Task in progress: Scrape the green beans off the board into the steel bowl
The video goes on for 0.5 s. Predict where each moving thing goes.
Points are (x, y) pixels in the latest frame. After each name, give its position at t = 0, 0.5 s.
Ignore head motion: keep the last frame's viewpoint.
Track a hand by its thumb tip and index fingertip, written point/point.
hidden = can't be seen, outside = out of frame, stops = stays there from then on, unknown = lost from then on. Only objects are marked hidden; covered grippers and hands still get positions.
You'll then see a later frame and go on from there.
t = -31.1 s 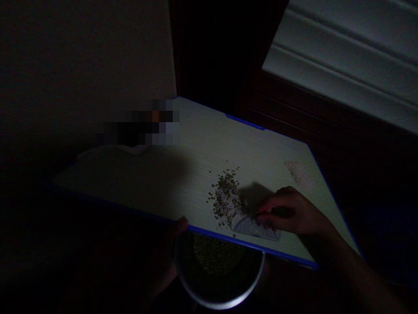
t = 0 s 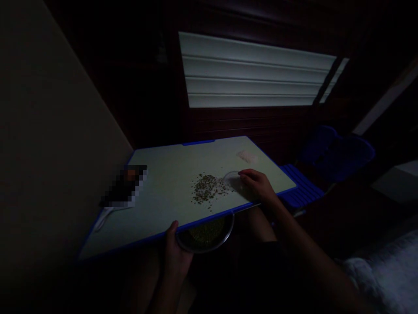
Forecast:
clear plastic protractor scraper: (233, 181) (221, 203)
right hand: (241, 177)/(238, 176) (229, 200)/(226, 197)

